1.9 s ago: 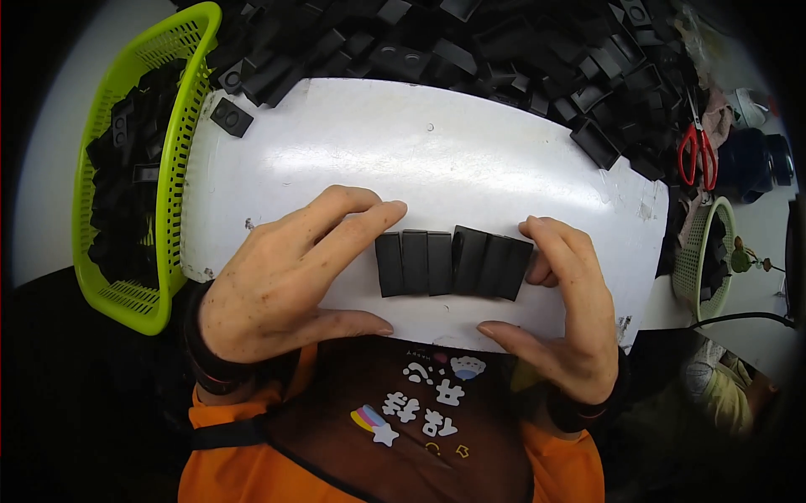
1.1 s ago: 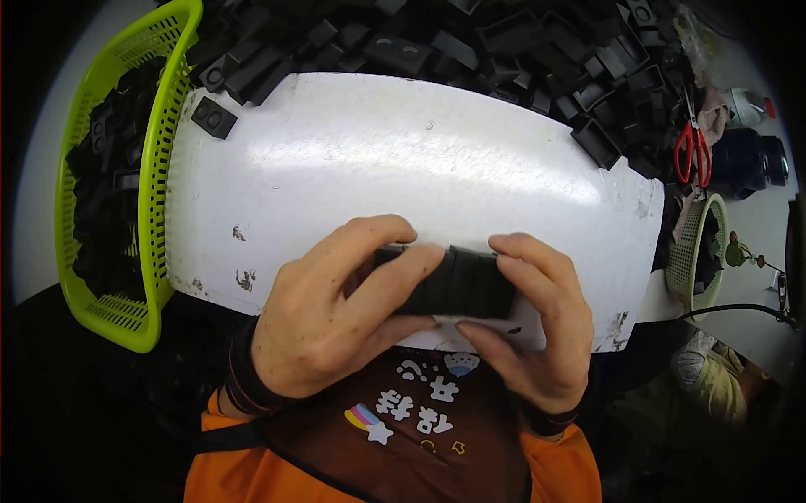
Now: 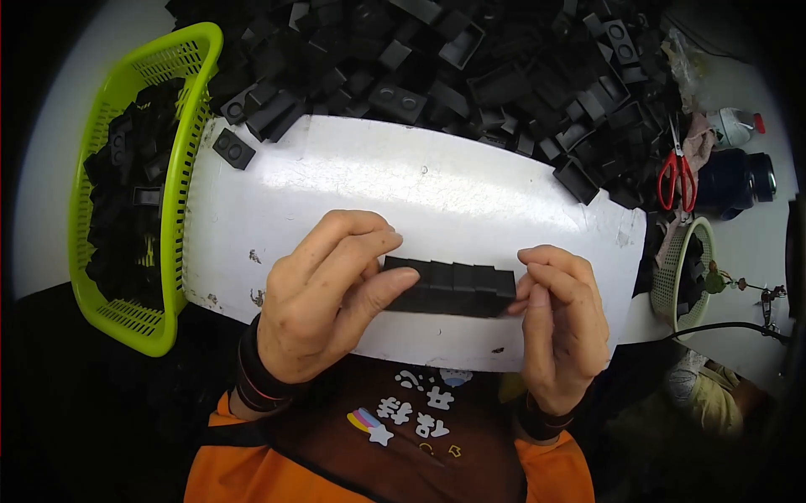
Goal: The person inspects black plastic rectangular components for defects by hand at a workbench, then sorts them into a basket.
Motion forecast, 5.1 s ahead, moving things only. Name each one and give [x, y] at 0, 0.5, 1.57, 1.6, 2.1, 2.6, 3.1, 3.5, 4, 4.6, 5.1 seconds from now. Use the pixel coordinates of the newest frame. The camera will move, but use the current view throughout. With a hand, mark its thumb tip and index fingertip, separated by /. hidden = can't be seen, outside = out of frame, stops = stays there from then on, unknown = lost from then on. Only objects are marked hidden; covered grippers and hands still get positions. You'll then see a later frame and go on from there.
row of black plastic parts: [450, 287] [254, 219] hidden hidden hidden hidden hidden hidden hidden hidden hidden
black rectangular plastic part: hidden hidden hidden hidden hidden hidden hidden hidden [302, 296] [302, 308] [335, 318]
black rectangular plastic part: hidden hidden hidden hidden hidden hidden hidden [378, 301] [395, 323] stops
black rectangular plastic part: hidden hidden hidden hidden hidden hidden hidden hidden [482, 266] [466, 313] [443, 300]
left hand: [412, 297]/[397, 248] [302, 245]/[218, 189] outside outside [455, 67]/outside [439, 178]/[461, 117] [393, 258]/[400, 215] [386, 327]/[373, 308] [312, 309]/[301, 271] [288, 307]/[285, 272] [345, 312]/[346, 258]
right hand: [519, 297]/[524, 273] [508, 344]/[515, 299] outside outside [455, 54]/[493, 0] [452, 180]/[469, 138] [461, 273]/[482, 242] [510, 309]/[525, 290] [501, 280]/[517, 266] [463, 346]/[474, 351] [453, 338]/[477, 299]

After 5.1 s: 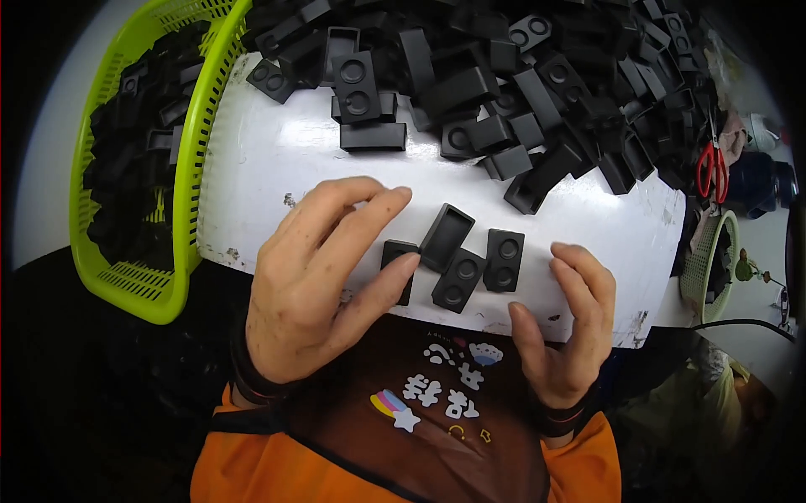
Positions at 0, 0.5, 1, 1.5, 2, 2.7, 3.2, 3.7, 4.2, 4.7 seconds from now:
black rectangular plastic part: [398, 270] [387, 270] [385, 288] hidden hidden [455, 279] [455, 279] [433, 272] [440, 274] [440, 274]
black rectangular plastic part: [446, 236] [280, 212] hidden hidden hidden [423, 277] [423, 277] [409, 255] [403, 269] [403, 269]
black rectangular plastic part: [458, 279] [458, 279] [431, 281] hidden hidden [485, 274] stops
black rectangular plastic part: [504, 260] [504, 260] [470, 288] [507, 270] [501, 269] [493, 269] stops
black rectangular plastic part: hidden hidden hidden [572, 205] [537, 288] [537, 288] [537, 288] [517, 290] [539, 297] [539, 297]
black rectangular plastic part: hidden hidden hidden hidden hidden [563, 309] [549, 302] [548, 301] hidden hidden
black rectangular plastic part: hidden hidden hidden hidden hidden [332, 179] [351, 251] [351, 251] [350, 165] [337, 244]
left hand: [399, 267]/[409, 203] [304, 234]/[278, 225] [397, 308]/[390, 236] [490, 310]/[507, 227] [512, 224]/[543, 184] [325, 250]/[340, 206] [370, 322]/[342, 246] [454, 316]/[490, 221] [348, 229]/[348, 180] [317, 256]/[333, 194]
right hand: [508, 304]/[545, 259] [507, 403]/[529, 376] [469, 313]/[490, 236] [562, 221]/[600, 203] [582, 242]/[596, 196] [561, 326]/[583, 302] [527, 335]/[580, 280] [505, 333]/[559, 250] [722, 270]/[735, 266] [687, 313]/[698, 286]

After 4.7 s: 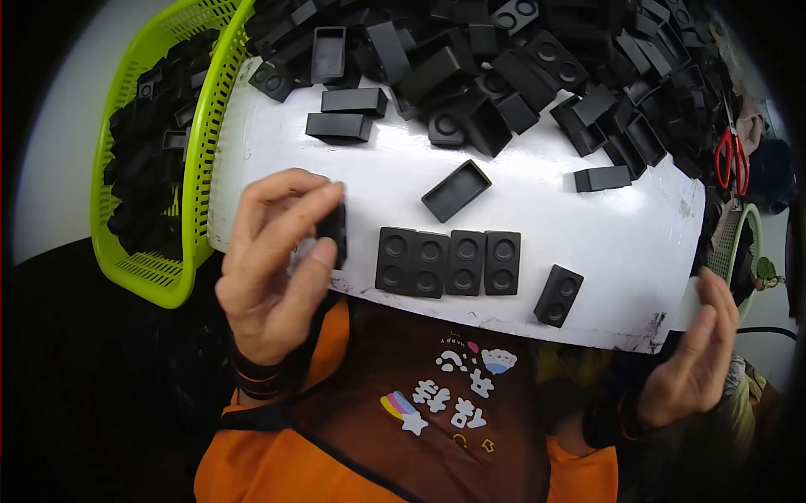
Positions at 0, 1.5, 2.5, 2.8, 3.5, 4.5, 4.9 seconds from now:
black rectangular plastic part: [429, 264] [429, 264] [429, 264] [429, 264] [480, 261] [453, 242] [453, 242]
black rectangular plastic part: [394, 260] [394, 260] [394, 260] [394, 260] [450, 256] [416, 244] [416, 244]
black rectangular plastic part: [465, 263] [474, 256] [482, 266] [482, 266] [506, 266] [494, 263] [494, 263]
black rectangular plastic part: [501, 263] [511, 270] [514, 272] [514, 272] [529, 272] [521, 271] [521, 271]
black rectangular plastic part: [558, 296] [548, 290] [543, 277] [543, 277] [539, 275] [571, 301] [504, 266]
black rectangular plastic part: [331, 233] hidden [381, 249] [381, 249] [407, 243] [387, 281] [459, 265]
left hand: [312, 244]/[323, 184] [463, 309]/[506, 226] [368, 333]/[308, 147] [371, 314]/[278, 179] [406, 298]/[386, 240] [387, 311]/[360, 232] [437, 305]/[444, 233]
right hand: [703, 310]/[716, 280] [529, 327]/[575, 250] [733, 284]/[744, 271] [744, 260]/[751, 250] [531, 310]/[553, 271] [535, 326]/[590, 262] [497, 307]/[544, 240]

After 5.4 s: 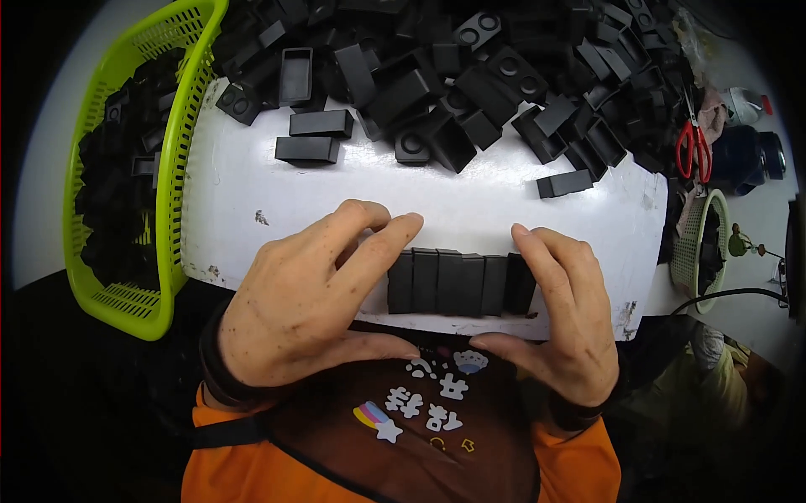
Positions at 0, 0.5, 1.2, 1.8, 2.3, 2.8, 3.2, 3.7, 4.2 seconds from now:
black rectangular plastic part: [450, 282] [444, 284] [450, 283] [462, 305] hidden hidden hidden hidden hidden
black rectangular plastic part: [424, 280] [419, 287] [423, 281] [435, 301] hidden hidden hidden hidden hidden
black rectangular plastic part: [472, 284] [466, 285] [478, 284] [486, 308] hidden hidden hidden hidden hidden
black rectangular plastic part: [495, 285] [491, 285] [505, 286] [509, 311] hidden hidden hidden hidden hidden
black rectangular plastic part: [519, 284] [517, 294] [524, 305] [530, 315] hidden hidden hidden hidden hidden
black rectangular plastic part: [401, 283] hidden hidden [411, 297] hidden hidden hidden hidden hidden
left hand: [397, 341]/[419, 223] [418, 318]/[435, 245] [426, 215]/[396, 219] [393, 296]/[384, 275] [483, 327]/[467, 256] [253, 443]/[301, 412] [264, 484]/[301, 475] unknown
right hand: [497, 327]/[508, 233] [501, 321]/[516, 262] [509, 249]/[525, 250] [525, 314]/[553, 296] [552, 313]/[546, 282] [506, 469]/[479, 421] [599, 381]/[624, 367] [616, 461]/[657, 451] outside

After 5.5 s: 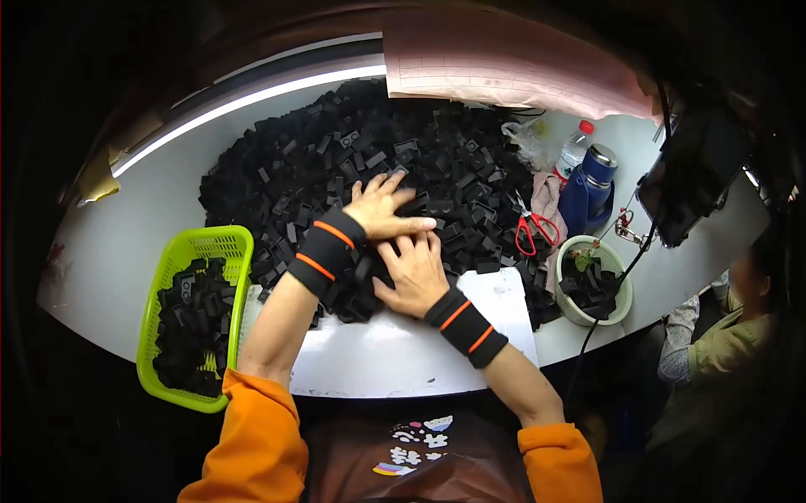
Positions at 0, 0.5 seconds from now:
left hand: [428, 230]/[415, 187] [382, 273]/[356, 210]
right hand: [381, 273]/[386, 238] [383, 289]/[373, 253]

